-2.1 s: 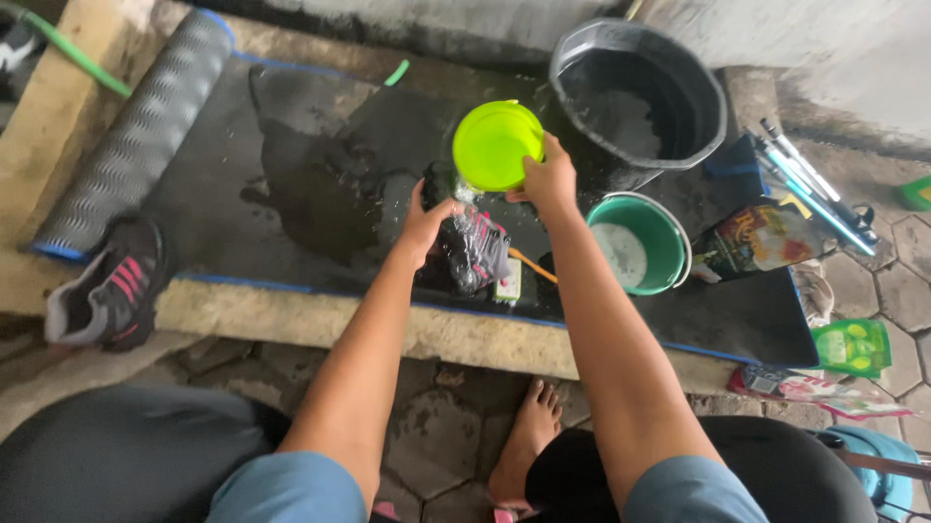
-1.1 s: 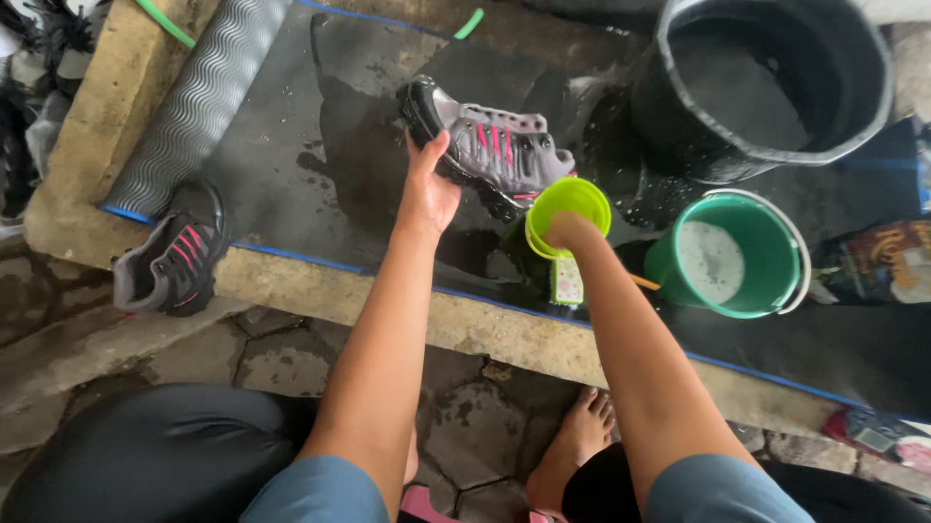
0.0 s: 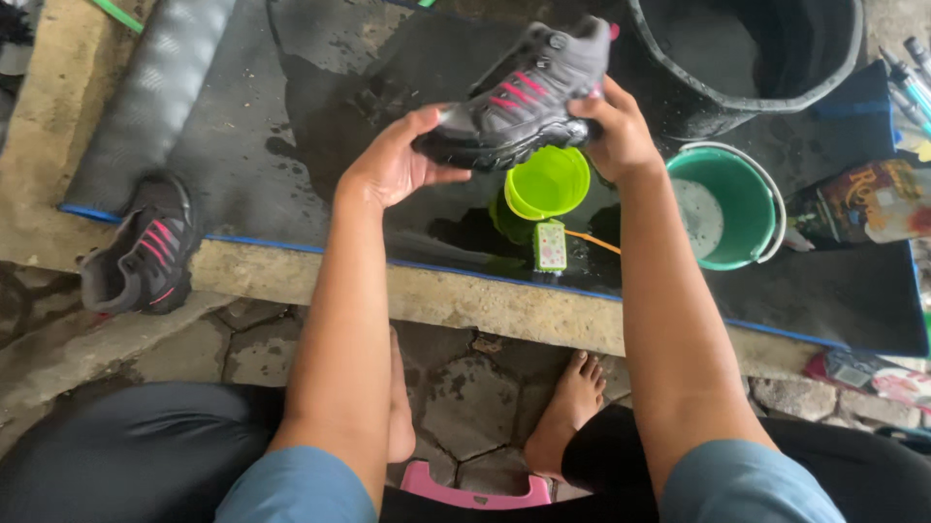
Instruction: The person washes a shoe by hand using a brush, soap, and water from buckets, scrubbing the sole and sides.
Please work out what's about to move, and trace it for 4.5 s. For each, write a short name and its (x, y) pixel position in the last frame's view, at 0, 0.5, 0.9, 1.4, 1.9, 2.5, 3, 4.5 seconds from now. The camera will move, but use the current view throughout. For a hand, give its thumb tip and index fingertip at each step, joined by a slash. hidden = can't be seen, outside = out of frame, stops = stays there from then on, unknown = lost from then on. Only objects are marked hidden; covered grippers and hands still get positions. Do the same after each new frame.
grey and pink hiking shoe: (516, 99) (501, 97) (484, 93) (494, 108) (462, 84) (472, 89) (446, 82) (471, 75)
orange toothbrush: (592, 240) (592, 240) (609, 185) (566, 150) (533, 134) (520, 116) (496, 147) (514, 106)
left hand: (438, 126)/(467, 123) (466, 169)/(465, 117) (451, 158)/(458, 124) (477, 175)/(478, 146) (518, 160)/(460, 117) (509, 176)/(470, 133) (496, 167)/(446, 123) (497, 167)/(445, 128)
right hand: (571, 121)/(564, 88) (605, 206)/(613, 205) (608, 211)/(601, 219) (510, 148)/(519, 149) (523, 152)/(526, 128) (516, 158)/(527, 111) (492, 180)/(489, 148) (502, 161)/(515, 110)

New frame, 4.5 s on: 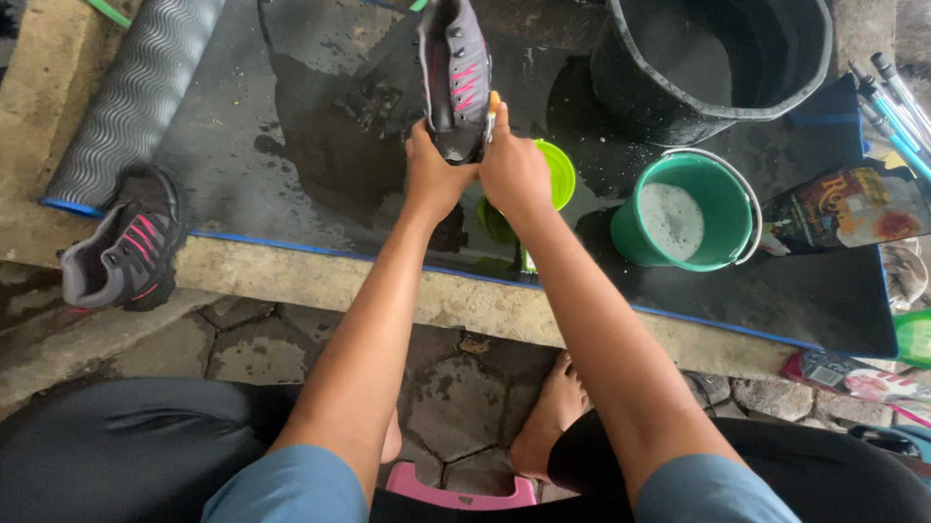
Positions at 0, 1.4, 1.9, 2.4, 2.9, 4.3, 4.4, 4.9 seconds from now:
grey and pink hiking shoe: (457, 80) (495, 61) (499, 73) (439, 88) (431, 138) (479, 104) (480, 106) (489, 98)
small lime green bucket: (544, 177) (544, 177) (544, 177) (544, 177) (530, 148) (573, 187) stops
orange toothbrush: (495, 106) (553, 84) (558, 81) (597, 150) (590, 139) (550, 98) (556, 98) (564, 91)
left hand: (482, 169)/(432, 131) (503, 168)/(465, 98) (498, 145)/(475, 103) (492, 162)/(436, 121) (476, 192)/(434, 165) (497, 150)/(487, 116) (496, 139)/(487, 110) (510, 125)/(481, 84)
right hand: (487, 164)/(500, 115) (532, 119)/(544, 147) (535, 121)/(538, 137) (551, 178)/(589, 177) (567, 175)/(574, 168) (514, 130)/(528, 124) (515, 126)/(531, 118) (527, 126)/(541, 118)

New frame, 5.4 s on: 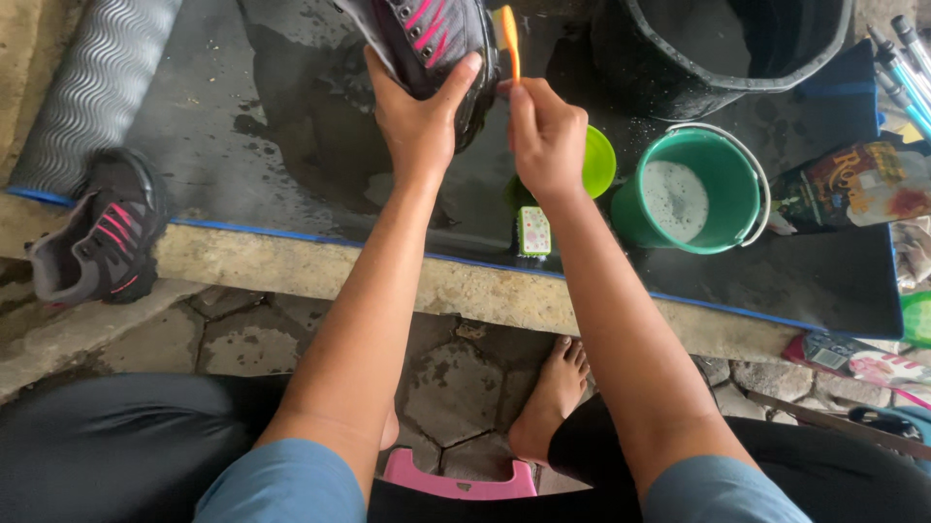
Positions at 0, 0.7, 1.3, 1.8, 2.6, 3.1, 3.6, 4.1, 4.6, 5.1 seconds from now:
grey and pink hiking shoe: (433, 44) (410, 42) (397, 32) (373, 22) (449, 29) (456, 28) (472, 26) (435, 25) (375, 10) (388, 13)
orange toothbrush: (514, 58) (476, 55) (465, 51) (448, 68) (544, 32) (544, 30) (558, 17) (548, 30) (459, 52) (468, 37)
left hand: (471, 67)/(407, 42) (456, 65)/(383, 42) (443, 60)/(362, 36) (420, 44)/(327, 26) (494, 60)/(416, 32) (501, 65)/(417, 11) (509, 74)/(425, 5) (480, 53)/(395, 4) (415, 15)/outside (427, 33)/outside
right hand: (521, 98)/(504, 107) (483, 105)/(490, 120) (470, 104)/(481, 118) (457, 121)/(467, 127) (522, 61)/(526, 73) (520, 64)/(529, 80) (535, 55)/(553, 101) (509, 72)/(517, 73) (474, 102)/(495, 133) (476, 94)/(498, 115)

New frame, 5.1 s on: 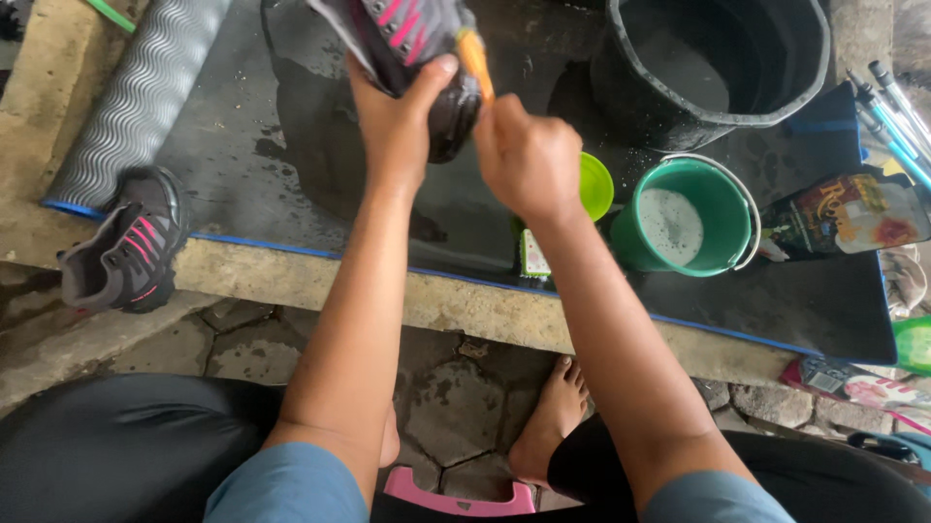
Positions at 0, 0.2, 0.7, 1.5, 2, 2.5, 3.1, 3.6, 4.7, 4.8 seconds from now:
grey and pink hiking shoe: (410, 51) (358, 35) (423, 113) (447, 154) (474, 117) (550, 105) (527, 123) (538, 141) (532, 103) (533, 108)
small lime green bucket: (582, 187) (582, 187) (582, 187) (548, 139) (590, 190) stops
orange toothbrush: (480, 73) (448, 142) (600, 204) (605, 123) (572, 122) hidden hidden hidden (636, 96) (623, 86)
left hand: (444, 69)/(389, 35) (396, 57)/(341, 28) (446, 130)/(423, 122) (468, 172)/(447, 173) (488, 165)/(449, 139) (508, 133)/(496, 112) (511, 157)/(492, 127) (472, 106)/(482, 102) (521, 163)/(506, 97) (519, 158)/(508, 100)
right hand: (486, 122)/(505, 141) (470, 164)/(494, 183) (587, 217)/(597, 217) (588, 156)/(596, 137) (565, 150)/(569, 164) (558, 131)/(550, 119) (539, 152)/(529, 148) (549, 164)/(543, 162) (605, 88)/(590, 101) (582, 80)/(583, 83)

